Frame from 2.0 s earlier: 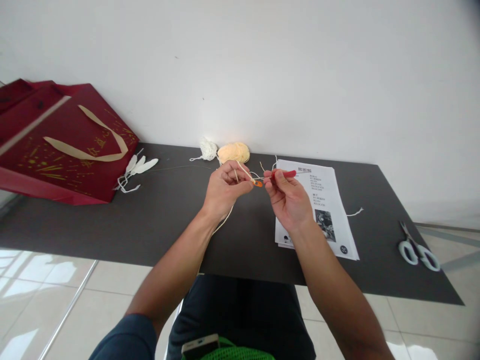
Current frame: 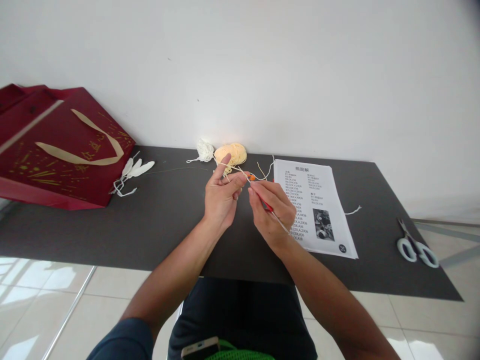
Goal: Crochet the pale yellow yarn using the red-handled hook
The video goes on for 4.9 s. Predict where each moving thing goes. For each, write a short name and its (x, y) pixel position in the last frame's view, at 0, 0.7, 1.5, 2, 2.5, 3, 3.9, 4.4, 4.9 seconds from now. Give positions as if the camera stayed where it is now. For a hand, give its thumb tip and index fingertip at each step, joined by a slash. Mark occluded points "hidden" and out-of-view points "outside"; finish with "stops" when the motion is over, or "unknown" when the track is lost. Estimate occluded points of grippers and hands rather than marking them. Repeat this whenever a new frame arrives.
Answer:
red-handled crochet hook: (265, 204) (277, 181) (287, 180) (292, 184) (287, 178) (288, 182) (274, 179) (270, 185) (271, 184)
pale yellow crochet piece with orange marker: (247, 177) (248, 181) (246, 183) (246, 192) (245, 196) (242, 201) (252, 182) stops
left hand: (248, 175)/(232, 154) (250, 180)/(240, 158) (248, 182)/(238, 158) (247, 192)/(250, 167) (246, 197)/(254, 174) (242, 200)/(256, 180) (253, 182)/(240, 153) (256, 185)/(246, 161) (257, 186)/(248, 163)
right hand: (252, 195)/(249, 184) (265, 180)/(269, 178) (269, 181)/(275, 179) (271, 185)/(276, 184) (272, 180)/(274, 179) (271, 187)/(274, 186) (265, 175)/(265, 179) (254, 185)/(263, 181) (258, 183)/(266, 180)

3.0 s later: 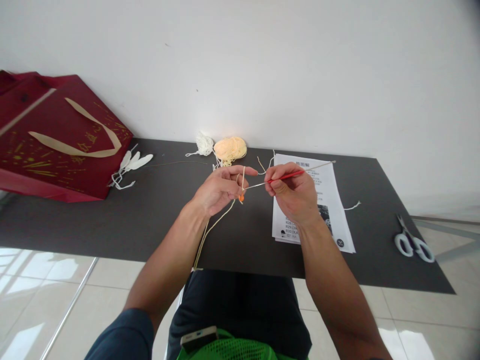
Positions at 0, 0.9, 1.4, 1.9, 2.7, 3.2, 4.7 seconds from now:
red-handled crochet hook: (288, 175) (274, 172) (270, 178) (271, 177) (271, 179) (271, 178) (277, 173)
pale yellow crochet piece with orange marker: (241, 194) (252, 175) (251, 177) (253, 177) (251, 175) (250, 176) (248, 178)
left hand: (241, 193)/(256, 174) (253, 175)/(240, 146) (256, 179)/(245, 155) (256, 179)/(247, 156) (255, 177)/(244, 160) (252, 176)/(240, 159) (252, 179)/(237, 158)
right hand: (271, 180)/(274, 179) (265, 169)/(265, 172) (254, 178)/(263, 174) (258, 176)/(266, 174) (256, 178)/(264, 175) (256, 177)/(263, 174) (270, 170)/(271, 174)

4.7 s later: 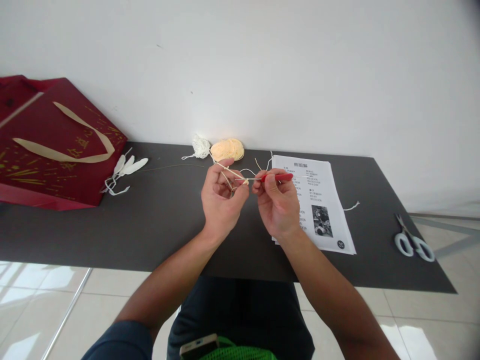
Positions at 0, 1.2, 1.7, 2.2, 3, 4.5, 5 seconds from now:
red-handled crochet hook: (276, 177) (283, 196) (279, 206) (276, 200) (265, 209) (267, 203) (282, 178)
left hand: (250, 183)/(234, 162) (241, 182)/(225, 165) (242, 182)/(229, 162) (242, 178)/(227, 161) (242, 176)/(232, 159) (246, 191)/(243, 170) (244, 194)/(248, 175)
right hand: (268, 174)/(269, 178) (261, 191)/(269, 190) (256, 196)/(258, 196) (254, 194)/(259, 191) (246, 199)/(249, 193) (255, 200)/(248, 202) (264, 180)/(266, 182)

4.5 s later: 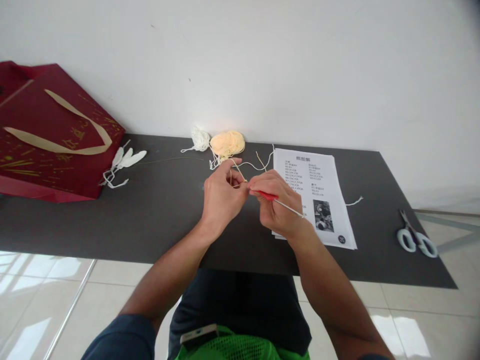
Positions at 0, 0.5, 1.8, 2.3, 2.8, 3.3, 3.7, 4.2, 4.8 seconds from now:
red-handled crochet hook: (268, 196) (284, 170) (277, 168) (270, 170) (266, 172) (272, 171) (272, 185) (273, 174) (278, 171)
pale yellow crochet piece with orange marker: (246, 183) (248, 184) (245, 173) (246, 171) (248, 172) (247, 169) (248, 169) (245, 171) (245, 175)
left hand: (246, 184)/(243, 162) (244, 188)/(249, 167) (249, 173)/(244, 166) (249, 172)/(243, 156) (251, 174)/(242, 149) (249, 169)/(231, 140) (248, 167)/(230, 142) (247, 171)/(238, 147) (248, 173)/(239, 147)
right hand: (255, 193)/(247, 195) (265, 172)/(267, 174) (267, 161)/(264, 166) (265, 161)/(261, 167) (255, 167)/(256, 166) (265, 164)/(265, 168) (254, 178)/(254, 169) (259, 174)/(261, 169) (266, 169)/(268, 168)

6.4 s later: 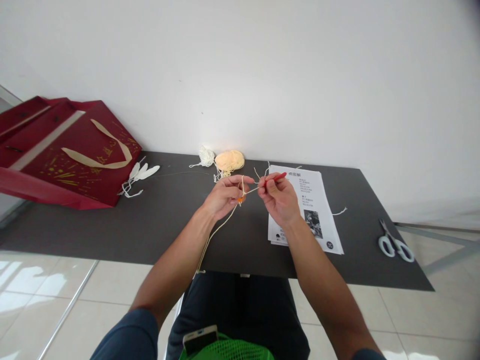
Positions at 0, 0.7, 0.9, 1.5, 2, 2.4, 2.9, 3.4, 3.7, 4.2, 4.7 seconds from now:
red-handled crochet hook: (275, 179) (265, 181) (262, 183) (263, 182) (269, 182) (273, 181) (277, 182) (274, 191) (268, 198) (261, 206) (258, 205)
pale yellow crochet piece with orange marker: (241, 198) (245, 183) (244, 183) (243, 182) (243, 182) (244, 183) (243, 184) (241, 185) (239, 183) (238, 180) (237, 179)
left hand: (245, 196)/(252, 182) (247, 184)/(238, 161) (247, 184)/(240, 164) (246, 184)/(237, 166) (246, 183)/(238, 170) (246, 183)/(237, 169) (243, 184)/(235, 168) (241, 185)/(234, 168) (240, 184)/(232, 170) (240, 180)/(229, 170) (240, 179)/(232, 166)
right hand: (267, 180)/(267, 181) (258, 178)/(256, 180) (257, 180)/(255, 179) (260, 178)/(257, 180) (263, 178)/(261, 180) (265, 179)/(265, 180) (266, 181)/(267, 182) (260, 188)/(261, 188) (255, 193)/(254, 192) (248, 199)/(245, 194) (244, 198)/(244, 191)

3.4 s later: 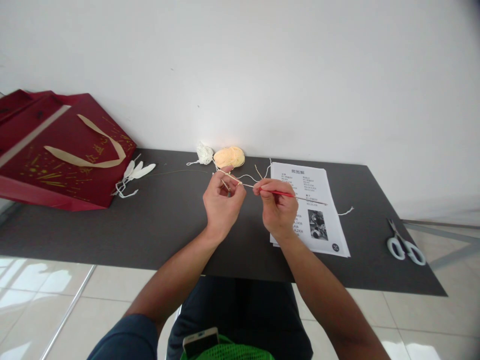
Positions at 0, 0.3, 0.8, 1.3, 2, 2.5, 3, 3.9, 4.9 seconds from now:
red-handled crochet hook: (278, 193) (272, 200) (264, 209) (261, 208) (267, 198) (272, 190) (263, 199) (274, 188) (274, 180)
pale yellow crochet piece with orange marker: (242, 185) (240, 183) (238, 179) (237, 179) (240, 181) (245, 187) (246, 188) (248, 194) (247, 193)
left hand: (242, 185)/(233, 167) (240, 185)/(232, 169) (241, 179)/(229, 169) (241, 180)/(231, 165) (241, 180)/(236, 165) (246, 188)/(240, 169) (247, 188)/(240, 174) (245, 199)/(257, 182) (250, 194)/(244, 184)
right hand: (262, 189)/(263, 189) (257, 195)/(256, 194) (249, 201)/(247, 196) (245, 200)/(245, 193) (250, 193)/(251, 188) (258, 188)/(259, 187) (255, 196)/(249, 196) (258, 191)/(258, 193) (267, 177)/(265, 180)

